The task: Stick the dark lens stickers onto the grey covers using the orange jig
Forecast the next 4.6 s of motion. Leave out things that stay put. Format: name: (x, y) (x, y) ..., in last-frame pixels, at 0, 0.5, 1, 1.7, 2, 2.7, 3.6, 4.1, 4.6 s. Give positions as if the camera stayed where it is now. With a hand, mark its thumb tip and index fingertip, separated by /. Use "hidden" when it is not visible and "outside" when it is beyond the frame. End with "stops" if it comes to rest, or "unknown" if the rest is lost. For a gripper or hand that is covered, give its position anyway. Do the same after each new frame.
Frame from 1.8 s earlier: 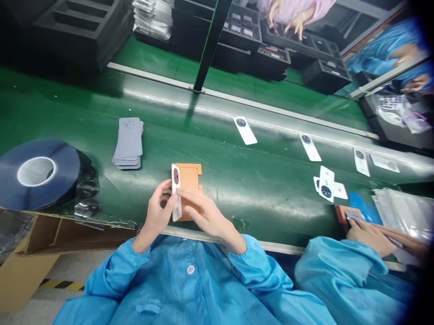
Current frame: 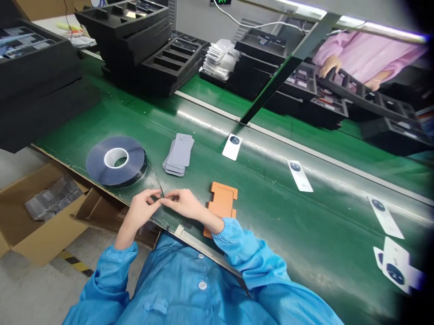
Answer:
round dark lens sticker: hidden (161, 186) (176, 194) (227, 196) (225, 196) (224, 197) (225, 197) (222, 199) (222, 199)
left hand: (163, 199)/(162, 192) (159, 193)/(160, 193) (172, 192)/(170, 190) (216, 208)/(219, 202) (217, 209)/(220, 201) (220, 210)/(221, 197) (217, 213)/(221, 198) (213, 208)/(215, 204) (177, 154)/(168, 152)
right hand: (162, 200)/(162, 201) (173, 199)/(163, 194) (187, 193)/(183, 189) (235, 196)/(231, 192) (233, 197)/(230, 193) (232, 199)/(228, 192) (233, 199)/(227, 190) (242, 202)/(234, 193) (243, 201)/(236, 193)

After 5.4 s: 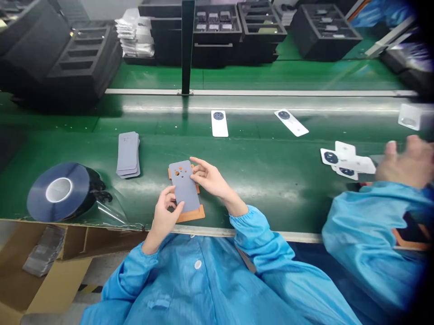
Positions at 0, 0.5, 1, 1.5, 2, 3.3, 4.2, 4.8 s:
phone cover, white with grey reverse: (184, 186) (185, 191) (181, 192) (184, 193) (162, 195) hidden (174, 130) (174, 130)
round dark lens sticker: hidden hidden hidden hidden (162, 181) hidden (173, 123) (173, 123)
round dark lens sticker: hidden hidden hidden hidden hidden hidden (108, 194) (154, 193)
left hand: (182, 202)/(175, 187) (181, 209)/(181, 194) (182, 209)/(182, 196) (181, 208)/(180, 196) (166, 194)/(163, 186) (115, 208)/(118, 204) (104, 198)/(109, 198) (148, 193)/(151, 197)
right hand: (190, 176)/(188, 159) (193, 184)/(187, 168) (176, 200)/(175, 179) (189, 191)/(190, 177) (180, 202)/(176, 192) unknown

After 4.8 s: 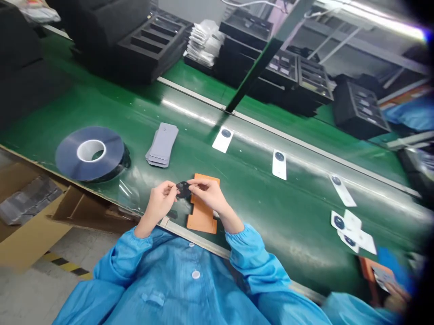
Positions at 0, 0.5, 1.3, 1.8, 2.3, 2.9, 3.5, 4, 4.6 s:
phone cover, white with grey reverse: (163, 142) (163, 142) (163, 142) (163, 142) (163, 142) (163, 142) (164, 141) (192, 155) (208, 199)
round dark lens sticker: (182, 190) (208, 189) (206, 188) (208, 188) (208, 187) (208, 188) (209, 188) (209, 188) hidden
left hand: (177, 188)/(177, 192) (194, 196)/(197, 192) (196, 199)/(202, 190) (197, 199)/(204, 192) (197, 200)/(204, 189) (198, 201)/(204, 190) (160, 150)/(150, 145) (180, 167)/(171, 153) (202, 222)/(207, 201)
right hand: (188, 187)/(185, 184) (214, 190)/(212, 186) (213, 189)/(209, 183) (214, 189)/(208, 183) (213, 189)/(208, 183) (217, 194)/(213, 187) (223, 197)/(218, 190) (223, 193)/(220, 185) (217, 193)/(216, 177)

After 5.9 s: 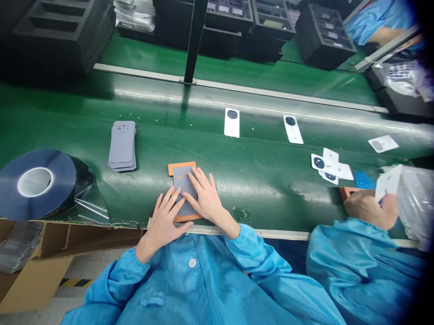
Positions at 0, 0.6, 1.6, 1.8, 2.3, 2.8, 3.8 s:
phone cover, white with grey reverse: (185, 190) (164, 197) (166, 114) (164, 117) (192, 119) stops
round dark lens sticker: hidden (165, 181) (164, 105) (161, 108) (196, 112) stops
round dark lens sticker: hidden hidden hidden hidden hidden (117, 190) (130, 195)
roll of clear sticker film: (35, 183) (35, 183) (35, 183) (35, 183) (36, 188) (54, 192) (53, 188)
left hand: (188, 218)/(187, 197) (165, 190)/(160, 179) (78, 223)/(82, 215) (90, 214)/(99, 208) (145, 195)/(149, 193) (115, 203)/(109, 198) (120, 196)/(126, 192)
right hand: (183, 194)/(184, 174) (181, 203)/(175, 192) (178, 121)/(179, 120) (176, 126)/(177, 123) (119, 182)/(119, 178) (140, 205)/(123, 194) (142, 192)/(140, 183)

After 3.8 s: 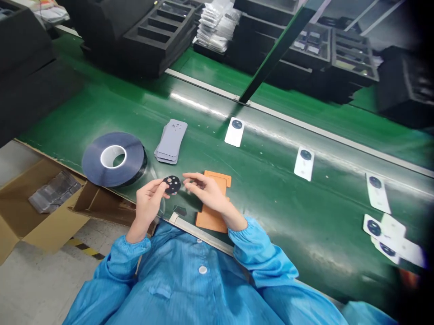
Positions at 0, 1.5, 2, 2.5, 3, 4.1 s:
round dark lens sticker: (172, 185) (217, 185) stops
left hand: (166, 182)/(168, 180) (212, 198)/(214, 188) (210, 200)/(214, 190) (208, 202)/(212, 190) (208, 202)/(214, 190) (172, 147)/(163, 142)
right hand: (183, 186)/(180, 177) (225, 186)/(219, 181) (224, 186)/(218, 180) (225, 185)/(219, 179) (225, 185)/(219, 179) (229, 184)/(221, 181)

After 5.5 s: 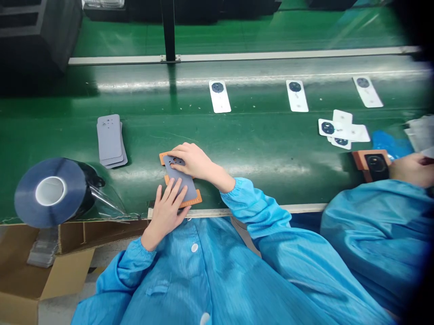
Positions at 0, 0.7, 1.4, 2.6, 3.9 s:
phone cover, white with grey reverse: (180, 179) (177, 175) (177, 180) (156, 105) (167, 100)
round dark lens sticker: hidden hidden hidden (151, 95) (161, 91)
left hand: (188, 205)/(188, 186) (189, 205)/(187, 193) (166, 186)/(169, 182) (100, 221)/(104, 214) (93, 202)/(98, 201)
right hand: (173, 166)/(166, 156) (172, 187)/(170, 167) (179, 183)/(182, 165) (165, 113)/(167, 110) (140, 199)/(123, 191)

